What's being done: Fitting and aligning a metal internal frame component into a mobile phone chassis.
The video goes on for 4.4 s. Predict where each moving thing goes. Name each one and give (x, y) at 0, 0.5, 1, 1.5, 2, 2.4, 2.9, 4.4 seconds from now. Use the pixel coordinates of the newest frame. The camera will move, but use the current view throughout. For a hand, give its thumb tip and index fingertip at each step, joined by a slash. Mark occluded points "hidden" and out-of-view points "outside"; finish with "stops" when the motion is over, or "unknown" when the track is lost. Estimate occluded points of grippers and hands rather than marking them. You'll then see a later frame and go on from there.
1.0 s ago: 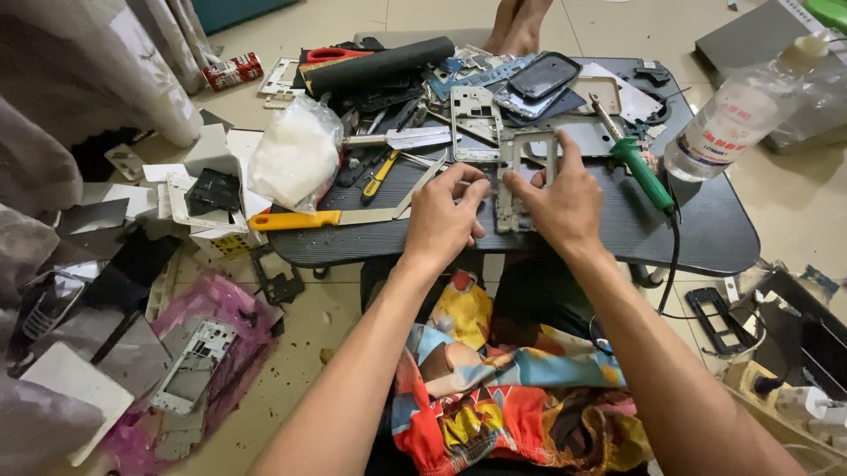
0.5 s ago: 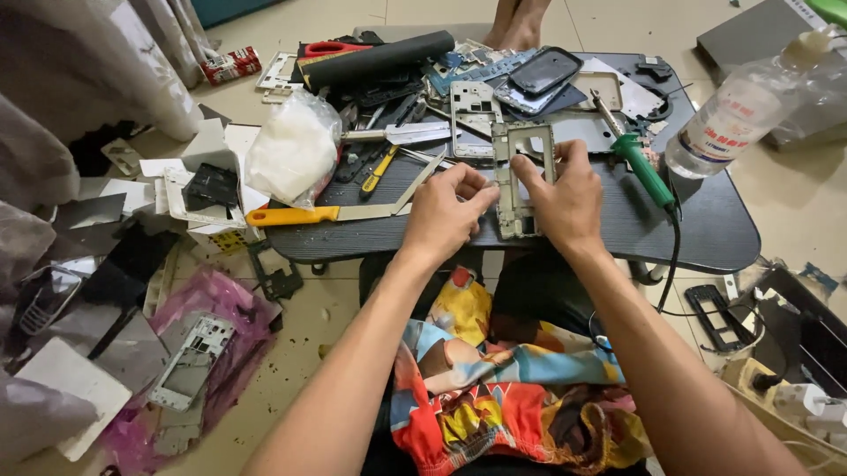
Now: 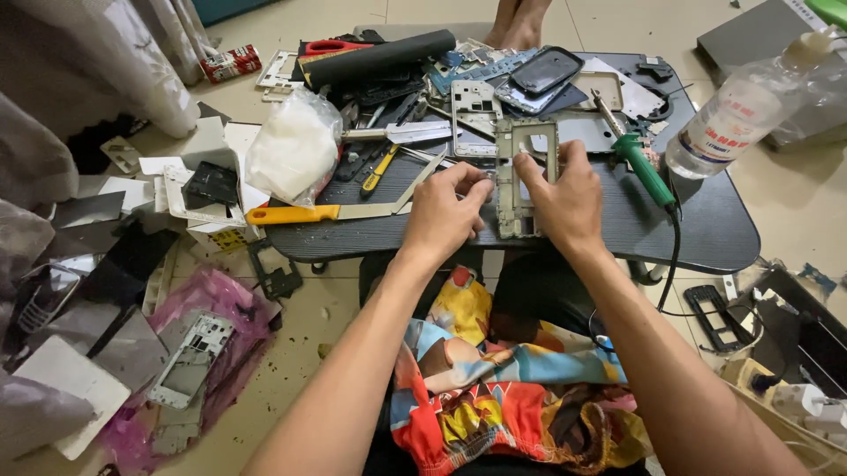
gray metal phone chassis frame: (527, 180) (525, 183) (525, 183) (550, 172) (544, 174) (544, 173) (541, 175) (533, 190)
small silver metal plate: hidden hidden hidden (484, 181) (486, 206) (486, 206) (497, 187) (493, 176)
left hand: (489, 187)/(491, 185) (486, 188)/(491, 193) (486, 184)/(491, 191) (493, 190)/(492, 186) (444, 178)/(442, 169) (471, 201)/(493, 189) (485, 199)/(487, 194) (472, 194)/(464, 175)
right hand: (518, 156)/(548, 158) (518, 159)/(544, 163) (517, 160)/(545, 164) (539, 150)/(559, 165) (550, 158)/(567, 149) (553, 158)/(569, 146) (556, 154)/(565, 147) (535, 179)/(571, 158)

